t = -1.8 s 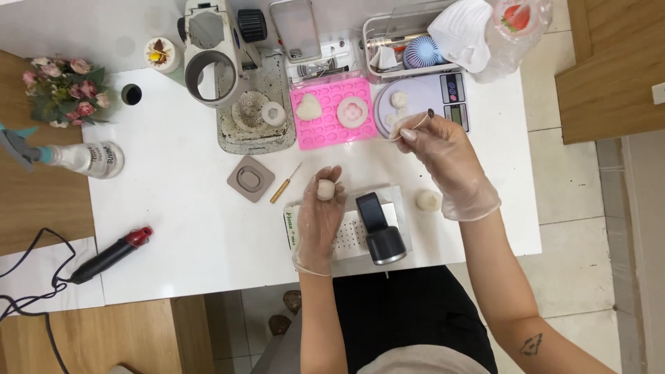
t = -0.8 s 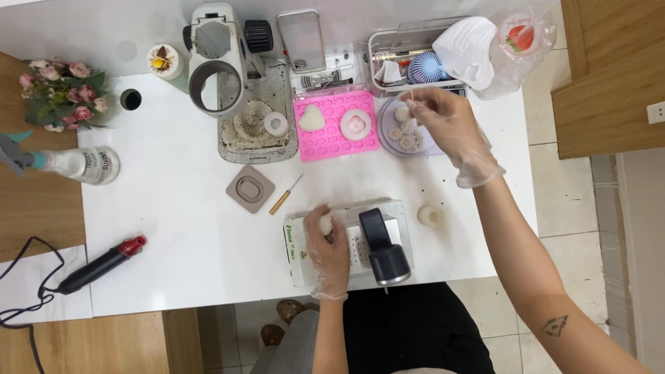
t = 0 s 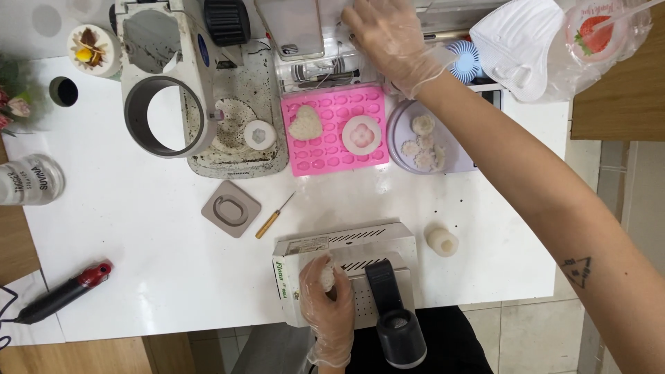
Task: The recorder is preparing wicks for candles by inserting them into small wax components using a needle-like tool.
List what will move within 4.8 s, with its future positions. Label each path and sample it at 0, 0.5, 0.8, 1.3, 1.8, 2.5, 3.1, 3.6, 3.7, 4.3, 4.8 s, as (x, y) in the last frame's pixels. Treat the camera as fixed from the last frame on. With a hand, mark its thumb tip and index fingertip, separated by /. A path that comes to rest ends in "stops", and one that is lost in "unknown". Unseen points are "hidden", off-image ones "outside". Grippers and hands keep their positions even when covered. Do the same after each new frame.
small round white wax candle: (327, 277) (328, 269) (328, 271) (329, 290) outside outside outside outside outside outside outside
left hand: (338, 265)/(324, 255) (338, 258)/(325, 246) (340, 261)/(325, 251) (344, 280)/(331, 269) outside/(395, 358) outside outside outside outside outside outside
right hand: (364, 34)/(355, 21) (366, 40)/(367, 35) (369, 51)/(372, 51) (394, 88)/(392, 81) outside outside outside outside outside outside outside

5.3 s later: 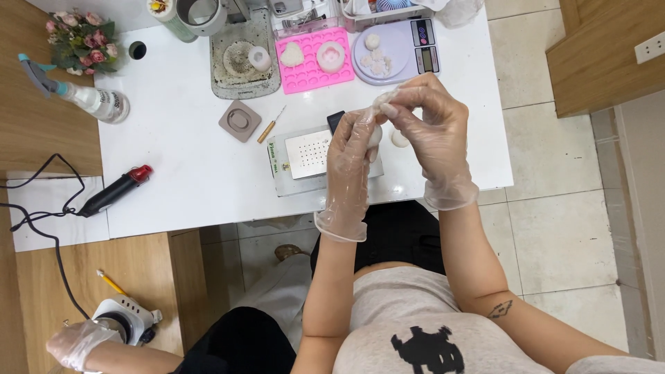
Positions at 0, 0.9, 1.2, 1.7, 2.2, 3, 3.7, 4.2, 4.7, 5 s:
small round white wax candle: (373, 135) (343, 114) (348, 115) (347, 113) (349, 114) (354, 112) (359, 109) (349, 106) stops
thin white candle wick: (380, 106) (382, 114) (365, 124) (364, 123) (361, 124) (363, 122) (365, 123) (366, 124) (367, 121) hidden
left hand: (367, 117)/(382, 116) (320, 107)/(351, 87) (324, 106)/(357, 88) (322, 109)/(353, 88) (332, 109)/(353, 89) (334, 104)/(360, 88) (343, 102)/(360, 84) (323, 106)/(351, 78) (327, 106)/(353, 80) (332, 106)/(354, 81)
right hand: (383, 109)/(385, 100) (384, 118)/(383, 111) (366, 133)/(368, 119) (360, 126)/(368, 117) (359, 130)/(370, 123) (365, 123)/(371, 116) (368, 122)/(378, 117) (359, 127)/(369, 113) (367, 123)/(372, 113) (372, 122)/(376, 112)

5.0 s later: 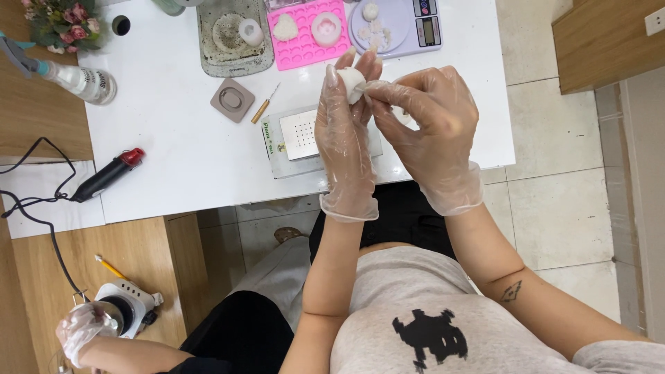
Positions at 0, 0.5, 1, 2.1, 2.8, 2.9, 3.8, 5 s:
small round white wax candle: (351, 84) (360, 85) (368, 82) (378, 84) (385, 91) (383, 90) (383, 90) (373, 89)
thin white candle wick: hidden hidden hidden (415, 104) (412, 93) (410, 90) hidden hidden
left hand: (329, 81)/(352, 54) (341, 79)/(358, 56) (343, 70)/(383, 54) (387, 90)/(404, 73) (368, 82)/(406, 73) (359, 78)/(406, 71) (364, 82)/(404, 68) (363, 88)/(388, 65)
right hand: (372, 99)/(376, 88) (374, 103)/(380, 93) (390, 97)/(398, 90) (403, 106)/(417, 79) (406, 98)/(422, 84) (404, 101)/(420, 89) (402, 95)/(415, 89) (387, 88)/(408, 90)

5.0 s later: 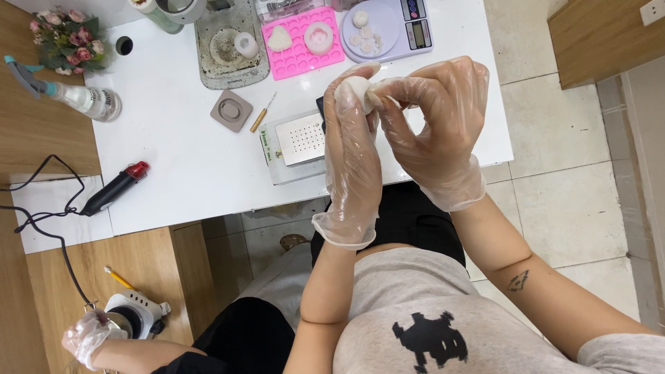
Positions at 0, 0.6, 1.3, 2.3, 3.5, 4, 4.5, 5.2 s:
small round white wax candle: (356, 95) (355, 96) (334, 115) (345, 126) (331, 130) (231, 141) hidden hidden
thin white candle wick: hidden (402, 91) (414, 94) (406, 107) (377, 100) (335, 76) (297, 126) (306, 132)
left hand: (345, 93)/(369, 71) (347, 100)/(360, 72) (306, 95)/(357, 101) (329, 100)/(367, 93) (358, 102)/(362, 109) (214, 122)/(237, 118) (247, 127)/(238, 129) (262, 123)/(255, 125)
right hand: (369, 92)/(388, 94) (383, 92)/(395, 100) (395, 95)/(402, 101) (388, 106)/(397, 106) (388, 90)/(392, 94) (340, 63)/(340, 63) (294, 118)/(296, 116) (290, 87)/(300, 85)

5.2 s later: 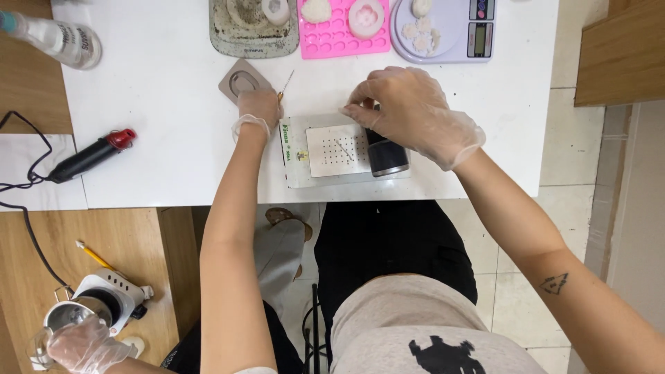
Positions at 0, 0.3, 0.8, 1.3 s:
small round white wax candle: hidden hidden (421, 191) (470, 209)
wooden-handled needle tool: (283, 91) (289, 86) (448, 181) (638, 280)
left hand: (277, 106)/(269, 107) (292, 93)/(288, 94) (455, 197)/(439, 191) (445, 181)/(506, 198)
right hand: (347, 114)/(358, 110) (392, 122)/(384, 98) (448, 176)/(452, 167) outside/(596, 264)

